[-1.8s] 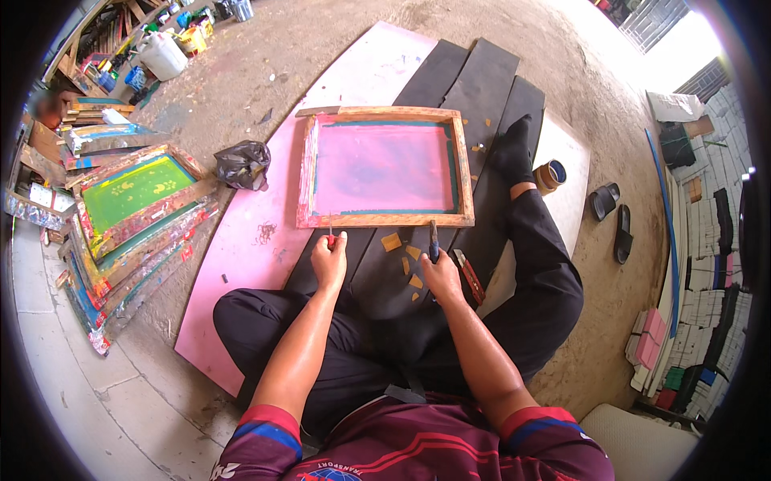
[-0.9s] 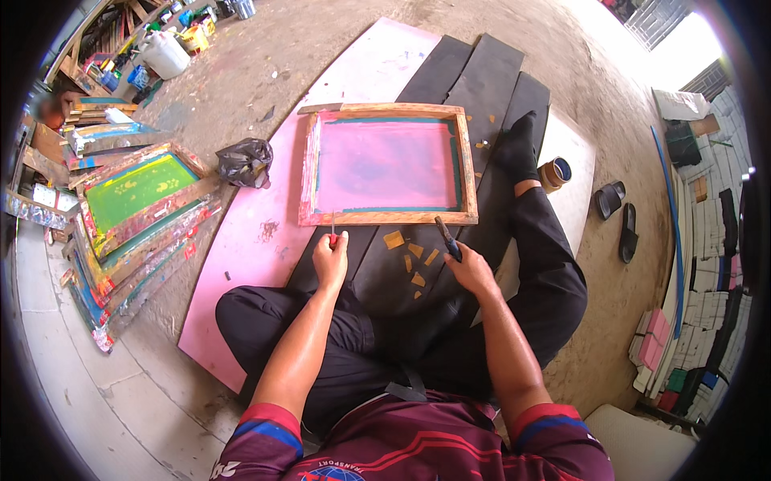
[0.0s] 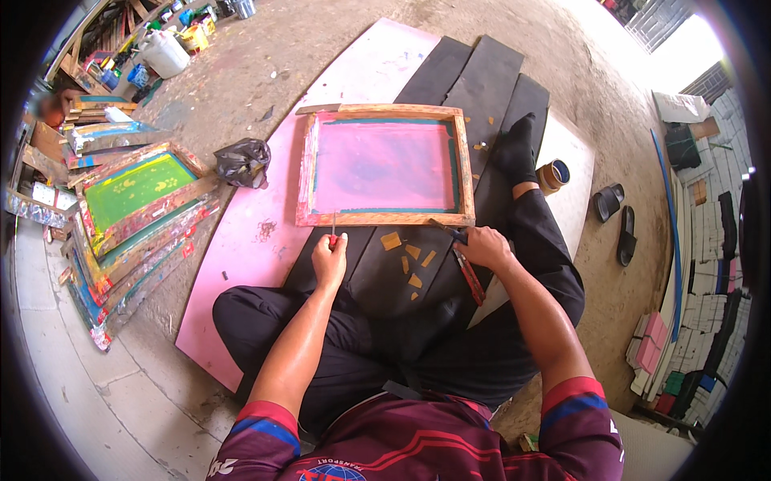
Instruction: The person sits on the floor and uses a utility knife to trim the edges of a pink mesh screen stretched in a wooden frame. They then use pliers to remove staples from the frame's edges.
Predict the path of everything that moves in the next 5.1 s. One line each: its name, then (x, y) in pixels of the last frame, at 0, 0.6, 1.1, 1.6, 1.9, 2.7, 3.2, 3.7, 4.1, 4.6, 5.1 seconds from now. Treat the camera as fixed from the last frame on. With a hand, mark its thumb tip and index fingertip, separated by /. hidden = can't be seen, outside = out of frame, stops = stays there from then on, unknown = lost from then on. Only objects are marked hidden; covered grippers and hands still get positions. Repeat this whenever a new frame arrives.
red-handled screwdriver: (334, 237) (333, 239) (364, 245) (356, 241) (299, 224) (286, 225) (293, 228) (336, 236) (351, 238) (347, 237) (254, 232)
dark blue-handled pliers: (457, 234) (456, 239) (411, 265) (404, 270) (432, 249) (451, 230) (453, 234) (439, 241) (397, 268) (395, 276) (430, 251)
left hand: (344, 234)/(338, 244) (344, 237)/(339, 250) (378, 244)/(381, 246) (370, 242)/(367, 251) (313, 221)/(314, 232) (285, 220)/(290, 228) (300, 220)/(306, 230) (351, 232)/(353, 234) (367, 239)/(371, 243) (362, 235)/(361, 244) (259, 217)/(266, 228)
right hand: (458, 246)/(472, 240) (457, 245)/(470, 243) (414, 277)/(428, 272) (412, 289)/(413, 277) (434, 267)/(438, 262) (454, 241)/(467, 238) (453, 243)/(464, 242) (437, 254)/(451, 254) (397, 284)/(410, 289) (395, 291)/(398, 293) (420, 262)/(422, 263)

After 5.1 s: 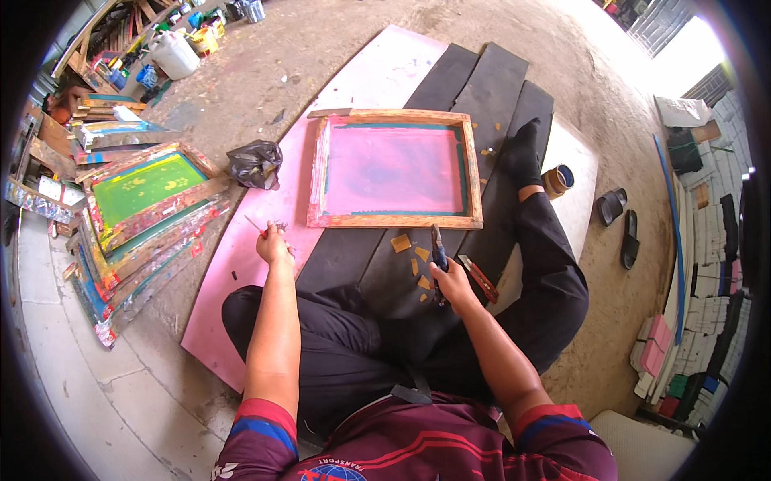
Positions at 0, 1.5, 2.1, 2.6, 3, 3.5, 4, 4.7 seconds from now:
red-handled screwdriver: (264, 233) (334, 236) (296, 228) (297, 229) (336, 235) (337, 239) (345, 240) (344, 242)
dark blue-handled pliers: (438, 254) (402, 262) (333, 255) (363, 255) (447, 245) (451, 240) stops
left hand: (269, 219)/(276, 229) (347, 231)/(351, 234) (307, 229)/(308, 235) (309, 223)/(310, 240) (349, 232)/(344, 241) (348, 238)/(343, 246) (356, 240)/(350, 249) (356, 242)/(351, 252)
right hand: (429, 264)/(431, 265) (402, 276)/(400, 274) (335, 271)/(336, 271) (364, 271)/(367, 269) (446, 260)/(448, 250) (449, 254)/(453, 240) (448, 246)/(468, 246) (448, 242)/(468, 252)

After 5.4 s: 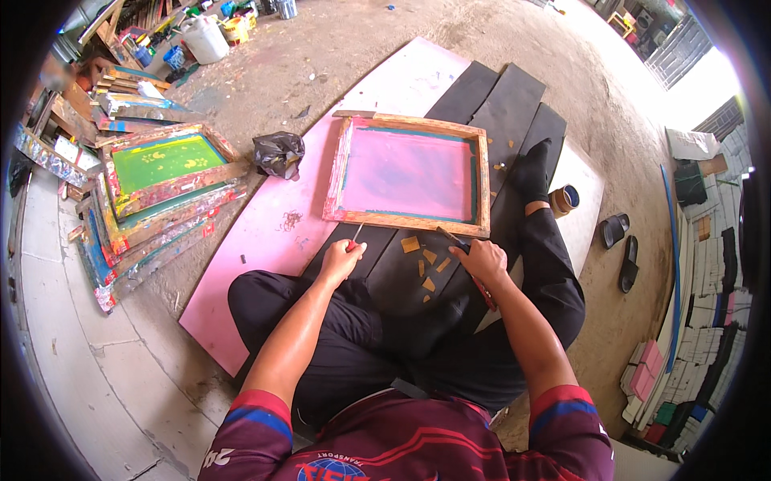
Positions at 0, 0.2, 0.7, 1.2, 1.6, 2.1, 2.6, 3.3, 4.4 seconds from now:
red-handled screwdriver: (353, 243) (355, 242) (362, 238) (360, 240) (355, 241) (362, 238) (350, 233) (280, 223) (337, 226)
dark blue-handled pliers: (460, 244) (456, 241) (458, 239) (460, 246) (459, 245) (404, 263) (391, 266) (437, 254) (441, 248)
left hand: (365, 245)/(358, 257) (367, 243)/(360, 256) (373, 239)/(366, 252) (373, 240)/(365, 253) (367, 243)/(363, 252) (376, 240)/(379, 242) (365, 236)/(361, 243) (284, 209)/(294, 220) (345, 219)/(350, 234)
right hand: (455, 248)/(474, 255) (461, 253)/(469, 255) (464, 252)/(470, 249) (462, 256)/(471, 254) (460, 252)/(467, 251) (406, 282)/(411, 276) (389, 277)/(391, 278) (432, 264)/(429, 266) (436, 260)/(440, 264)

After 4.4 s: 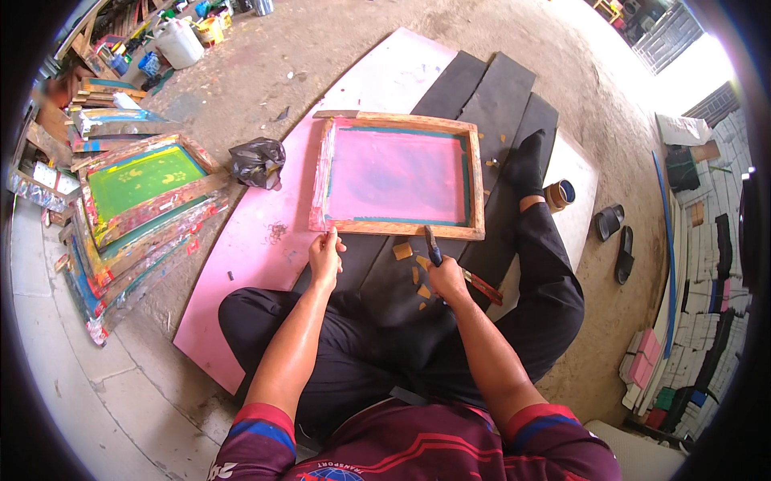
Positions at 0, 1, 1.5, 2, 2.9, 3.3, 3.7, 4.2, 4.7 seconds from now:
red-handled screwdriver: (324, 234) (352, 245) (267, 231) (296, 230) (305, 232) (351, 243) (332, 235) (263, 236) (285, 234)
dark blue-handled pliers: (434, 250) (386, 276) (424, 260) (423, 254) (426, 258) (390, 270) (393, 267) (413, 256) (412, 254)
left hand: (332, 227)/(338, 242) (365, 245)/(364, 251) (278, 220)/(282, 231) (302, 221)/(308, 232) (312, 223)/(317, 235) (364, 242)/(366, 243) (345, 231)/(344, 240) (272, 223)/(276, 231) (295, 224)/(298, 230)
right hand: (429, 263)/(434, 267) (383, 283)/(380, 291) (417, 262)/(416, 275) (412, 258)/(418, 269) (421, 259)/(414, 269) (385, 278)/(382, 285) (388, 276)/(387, 282) (403, 264)/(404, 269) (402, 258)/(403, 269)

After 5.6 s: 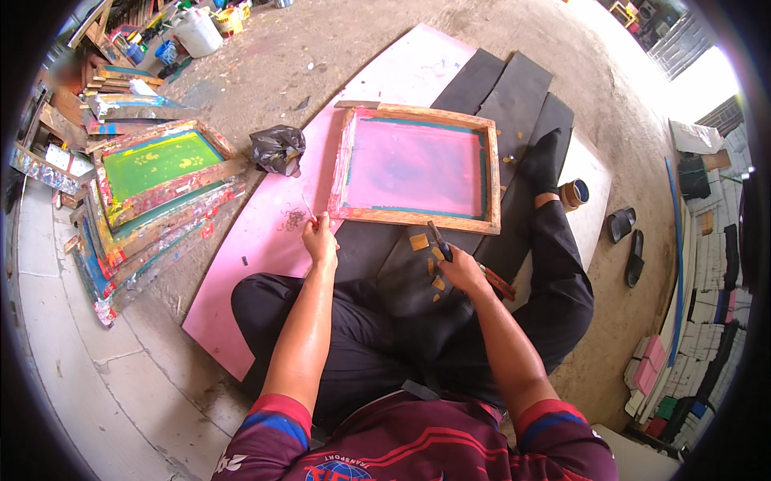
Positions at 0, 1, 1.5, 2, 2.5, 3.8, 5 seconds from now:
red-handled screwdriver: (314, 220) (319, 220) (328, 216) (286, 214) (276, 211) (338, 221) (365, 239)
dark blue-handled pliers: (443, 247) (447, 242) (435, 245) (328, 246) (320, 244) (447, 245) (450, 242)
left hand: (323, 212)/(326, 220) (328, 212)/(330, 220) (342, 213)/(343, 218) (302, 218)/(305, 214) (296, 211)/(293, 211) (357, 221)/(352, 230) (379, 240)/(372, 251)
right hand: (439, 262)/(445, 244) (452, 252)/(460, 247) (431, 258)/(437, 259) (334, 255)/(329, 255) (322, 255)/(326, 258) (447, 258)/(446, 258) (446, 251)/(460, 259)

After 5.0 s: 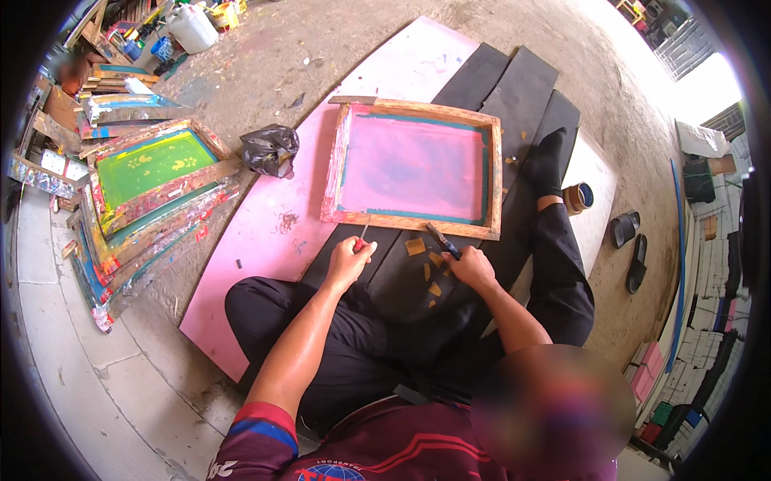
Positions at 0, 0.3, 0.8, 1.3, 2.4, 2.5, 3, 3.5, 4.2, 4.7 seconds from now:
red-handled screwdriver: (360, 242) (360, 242) (356, 243) (352, 246) (358, 241) (358, 241) (292, 215) (281, 214) (325, 224) (341, 230)
dark blue-handled pliers: (448, 245) (446, 243) (444, 237) (444, 241) (406, 268) (404, 270) (441, 253) (442, 245) stops
left hand: (375, 244)/(367, 254) (373, 246)/(366, 254) (370, 247)/(360, 256) (366, 248)/(359, 258) (371, 242)/(376, 244) (372, 245)/(374, 250) (307, 209)/(307, 219) (290, 209)/(289, 222) (338, 219)/(337, 232) (359, 226)/(358, 232)
right hand: (444, 254)/(458, 262) (442, 254)/(456, 261) (440, 246)/(453, 260) (442, 251)/(453, 257) (406, 282)/(417, 284) (405, 287)/(414, 290) (439, 267)/(446, 254) (445, 260)/(453, 243) (448, 255)/(461, 255) (441, 257)/(453, 253)

